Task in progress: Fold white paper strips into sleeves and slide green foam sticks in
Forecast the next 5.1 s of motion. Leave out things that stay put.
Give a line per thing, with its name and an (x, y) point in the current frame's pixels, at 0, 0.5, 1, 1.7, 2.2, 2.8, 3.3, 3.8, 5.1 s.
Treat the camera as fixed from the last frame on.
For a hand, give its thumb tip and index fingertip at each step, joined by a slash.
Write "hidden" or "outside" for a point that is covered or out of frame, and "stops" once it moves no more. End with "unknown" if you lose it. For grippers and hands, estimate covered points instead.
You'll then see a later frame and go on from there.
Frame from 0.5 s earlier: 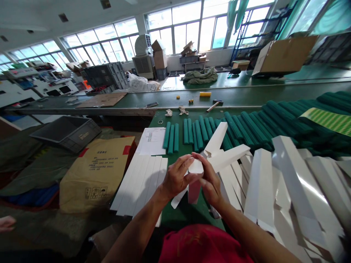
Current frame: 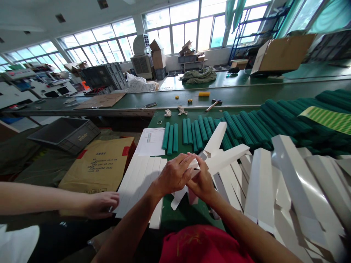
white paper sleeve: (193, 183) (193, 183) (187, 179) (164, 154) (167, 150) (174, 152) (169, 157) (169, 157) (168, 153)
white tape dispenser: (214, 213) (214, 213) (214, 213) (214, 213) (214, 213) (214, 213) (214, 213) (214, 213) (200, 158)
white paper sleeve: (179, 197) (179, 197) (179, 197) (200, 189) (197, 181) (197, 181) (202, 189) (218, 169) (218, 169)
white paper sleeve: (226, 159) (226, 159) (226, 159) (226, 159) (226, 159) (226, 159) (226, 159) (291, 154) (245, 128)
left hand: (193, 170)/(198, 156) (196, 173)/(201, 162) (185, 164)/(191, 153) (164, 142)/(168, 132) (165, 151)/(170, 142) (170, 153)/(176, 144) (167, 155)/(172, 146) (166, 154)/(171, 145) (166, 148)/(171, 141)
right hand: (186, 174)/(194, 155) (185, 174)/(190, 155) (181, 170)/(183, 157) (203, 187)/(198, 187) (177, 155)/(179, 153) (208, 175)/(207, 162) (196, 179)/(197, 178) (266, 153)/(257, 155) (198, 163)/(204, 159)

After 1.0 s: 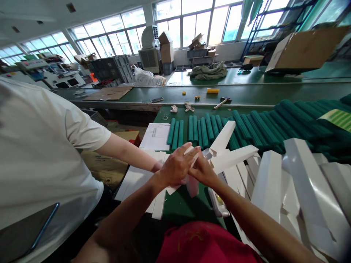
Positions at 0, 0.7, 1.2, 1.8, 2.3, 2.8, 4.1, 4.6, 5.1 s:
white paper sleeve: (192, 175) (171, 149) (174, 145) (180, 148) (176, 152) (175, 152) (175, 148) stops
white tape dispenser: (219, 202) (219, 202) (219, 202) (219, 202) (219, 202) (219, 202) (204, 156) (203, 156) (202, 158)
white paper sleeve: (172, 189) (203, 187) (200, 178) (200, 178) (205, 186) (223, 167) stops
white paper sleeve: (233, 158) (233, 158) (233, 158) (233, 158) (233, 158) (304, 158) (263, 126) stops
left hand: (192, 160)/(198, 149) (172, 137)/(176, 127) (171, 146)/(177, 137) (177, 148)/(183, 140) (173, 150)/(179, 142) (172, 149)/(178, 141) (173, 143)/(178, 136) stops
right hand: (187, 166)/(189, 153) (206, 185)/(201, 184) (181, 151)/(184, 149) (213, 173)/(213, 160) (200, 176)/(201, 175) (277, 156)/(267, 157) (202, 160)/(209, 157) (203, 161)/(203, 161) (203, 161)/(206, 161)

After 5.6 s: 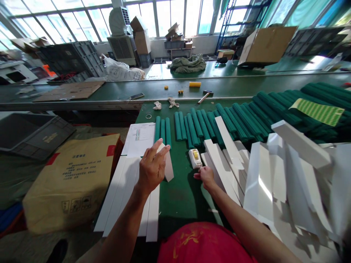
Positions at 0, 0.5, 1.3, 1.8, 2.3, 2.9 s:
white paper sleeve: (167, 164) (163, 163) (164, 164) (164, 169) (170, 181) (162, 201)
left hand: (164, 157)/(170, 147) (164, 158)/(170, 147) (169, 157)/(154, 142) (167, 164)/(169, 151) (180, 157)/(167, 146) (167, 178)/(161, 166)
right hand: (198, 166)/(199, 168) (195, 170)/(195, 173) (167, 150)/(173, 154) (164, 157)/(174, 157) (166, 189)/(172, 188) (174, 164)/(172, 165)

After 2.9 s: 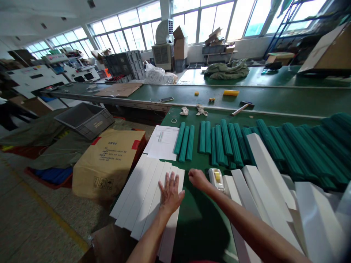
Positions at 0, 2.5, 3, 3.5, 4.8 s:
white paper sleeve: (234, 199) (200, 162) (212, 159) (218, 164) (208, 172)
green foam stick bundle: (190, 142) hidden hidden outside hidden
left hand: (182, 192)/(178, 176) (216, 181)/(192, 158) (219, 175)/(206, 160) (226, 178)/(215, 162) (214, 165)/(209, 149)
right hand: (192, 179)/(189, 179) (275, 227)/(282, 211) unknown

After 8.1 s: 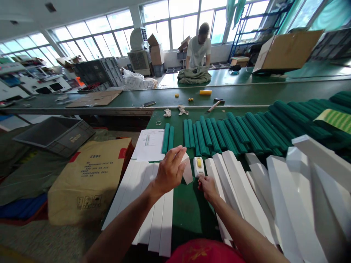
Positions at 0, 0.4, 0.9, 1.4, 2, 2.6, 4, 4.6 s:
white paper sleeve: (186, 168) (189, 166) (190, 164) (191, 165) (182, 195) (181, 203) stops
white paper sleeve: (216, 186) (216, 186) (216, 186) (216, 186) (216, 186) (216, 186) (226, 197) (209, 171)
left hand: (184, 164)/(187, 149) (188, 161)/(192, 155) (192, 161)/(190, 150) (192, 165)/(194, 153) (186, 161)/(180, 151) (173, 154)/(168, 152) (226, 192)/(215, 168) (199, 160)/(203, 160)
right hand: (197, 175)/(200, 180) (201, 160)/(202, 163) (192, 155)/(196, 158) (194, 155)/(199, 156) (184, 192)/(187, 191) (203, 180)/(203, 181) (244, 192)/(237, 181) (215, 200)/(203, 185)

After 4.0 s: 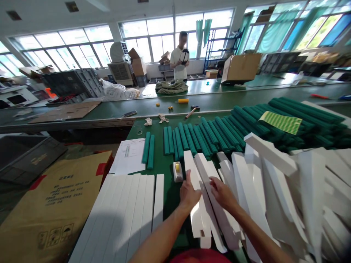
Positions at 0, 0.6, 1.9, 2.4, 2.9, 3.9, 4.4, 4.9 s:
white paper sleeve: (197, 196) (165, 179) (138, 144) (157, 153) (158, 160) (157, 156) (157, 161) (158, 160)
green foam stick bundle: (151, 151) (151, 151) (165, 117) hidden hidden hidden hidden hidden
left hand: (198, 191)/(188, 171) (155, 164)/(166, 164) (163, 156)/(154, 152) (177, 157)/(163, 153) (181, 162)/(166, 156) (165, 164)/(165, 154) (163, 162)/(161, 153) (163, 158)/(165, 148)
right hand: (213, 188)/(208, 179) (180, 199)/(172, 188) (160, 124)/(162, 121) unknown

